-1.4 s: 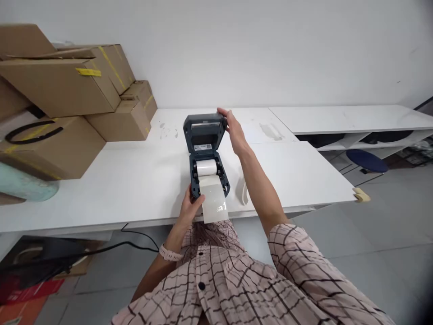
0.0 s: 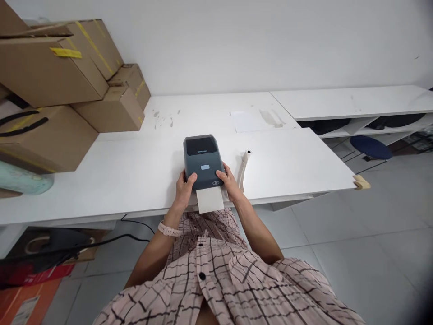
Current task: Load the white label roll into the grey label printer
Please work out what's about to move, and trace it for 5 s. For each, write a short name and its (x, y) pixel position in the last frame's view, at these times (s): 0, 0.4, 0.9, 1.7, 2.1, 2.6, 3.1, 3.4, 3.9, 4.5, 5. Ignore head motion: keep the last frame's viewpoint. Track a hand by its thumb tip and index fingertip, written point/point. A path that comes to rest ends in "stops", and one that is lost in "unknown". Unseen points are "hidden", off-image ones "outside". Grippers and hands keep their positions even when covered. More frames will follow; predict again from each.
grey label printer: (204, 162) (203, 162) (203, 163) (204, 163) (203, 164) (201, 162) (201, 162) (201, 162) (201, 162) (202, 157) (200, 146)
left hand: (195, 172)/(192, 167) (195, 172)/(191, 166) (195, 172)/(192, 166) (195, 172)/(192, 165) (195, 173)/(193, 166) (193, 175)/(188, 167) (208, 193)/(207, 201) (209, 196)/(208, 201) (182, 183)/(183, 175) (176, 166)/(179, 152) (191, 163)/(187, 157)
right hand: (216, 170)/(218, 160) (217, 169)/(218, 160) (217, 169)/(218, 160) (218, 169)/(218, 161) (218, 169)/(218, 162) (210, 173)/(208, 165) (200, 181)/(200, 167) (200, 183)/(200, 168) (227, 166)/(222, 157) (225, 152)/(221, 136) (198, 106)/(205, 85)

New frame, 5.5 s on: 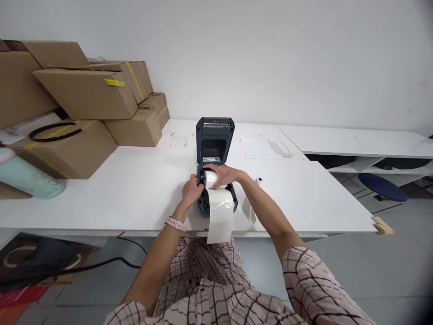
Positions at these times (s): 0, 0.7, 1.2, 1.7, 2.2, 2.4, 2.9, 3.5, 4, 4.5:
grey label printer: (215, 166) (215, 166) (215, 166) (215, 166) (215, 166) (215, 166) (215, 166) (216, 184) stops
large white label roll: (212, 179) (243, 172) stops
small white paper roll: (258, 181) (258, 181) (254, 170) (213, 187) stops
left hand: (200, 185)/(199, 178) (201, 185)/(200, 177) (201, 186)/(200, 178) (202, 186)/(200, 178) (209, 182)/(202, 172) (210, 182)/(203, 172) (216, 207)/(200, 190) (200, 191)/(193, 183) (212, 195)/(201, 184) (225, 217)/(216, 229)
right hand: (212, 189)/(202, 168) (252, 177)/(248, 158) (252, 177)/(241, 166) (213, 190)/(207, 185) (221, 207)/(210, 202) (221, 208)/(210, 203) (239, 125)/(235, 116) (229, 188)/(233, 173) (228, 190)/(234, 177) (228, 190)/(234, 176)

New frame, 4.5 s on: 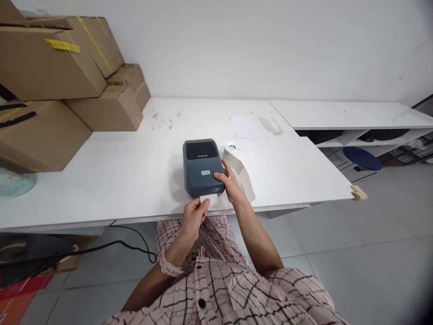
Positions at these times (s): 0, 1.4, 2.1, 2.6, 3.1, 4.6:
grey label printer: (204, 168) (202, 151) stops
small white paper roll: (202, 168) (202, 168) (200, 168) (279, 146) (245, 161) (242, 164)
left hand: (213, 198)/(204, 210) (192, 166)/(184, 160) (188, 170)/(191, 167) (189, 169)/(191, 161) (190, 169)/(186, 150) (188, 170)/(183, 163)
right hand: (215, 172)/(222, 157) (208, 119)/(218, 105) (200, 172)/(191, 171) (278, 152)/(278, 138) (247, 168)/(244, 155) unknown

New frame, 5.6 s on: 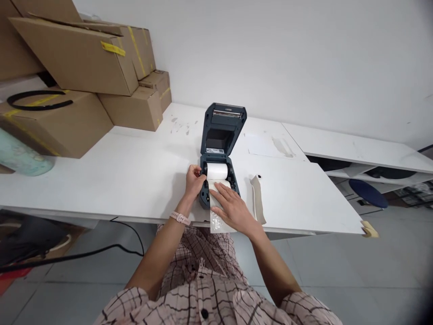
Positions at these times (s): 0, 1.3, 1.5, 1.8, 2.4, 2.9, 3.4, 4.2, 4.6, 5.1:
grey label printer: (219, 160) (219, 160) (219, 160) (222, 170) (220, 178) (220, 178) (220, 178) (220, 178) (223, 176) (221, 161)
left hand: (204, 177)/(200, 171) (211, 196)/(202, 185) (212, 197)/(202, 185) (202, 194)/(200, 185) (213, 188)/(203, 176) (214, 190)/(204, 180) (228, 220)/(220, 227) (209, 193)/(198, 179) (202, 187)/(200, 172) (205, 176)/(200, 165)
right hand: (211, 209)/(208, 191) (246, 160)/(243, 142) (257, 108)/(246, 104) (265, 138)/(244, 129) (234, 186)/(234, 175) stops

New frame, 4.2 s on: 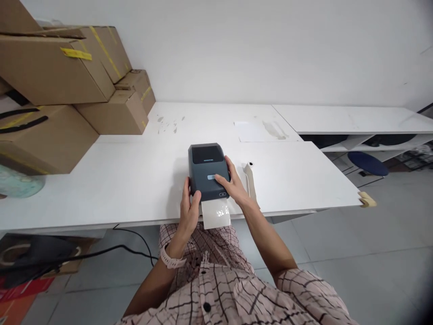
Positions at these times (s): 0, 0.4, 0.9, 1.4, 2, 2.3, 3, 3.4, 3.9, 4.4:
grey label printer: (208, 172) (210, 170) (207, 154) stops
large white label roll: (206, 166) (206, 166) (206, 166) (205, 165) (228, 152) (236, 151) (232, 154) stops
small white paper roll: (250, 167) (250, 167) (250, 167) (250, 167) (250, 167) (250, 167) (250, 160) (204, 165) (202, 171) (204, 171)
left hand: (197, 189)/(187, 176) (187, 184)/(186, 169) (194, 172)/(188, 162) (195, 173)/(192, 163) (195, 173)/(191, 163) (194, 173)/(191, 163) (194, 173)/(191, 163) (195, 173)/(191, 163) (195, 173)/(191, 163) (200, 171)/(192, 160)

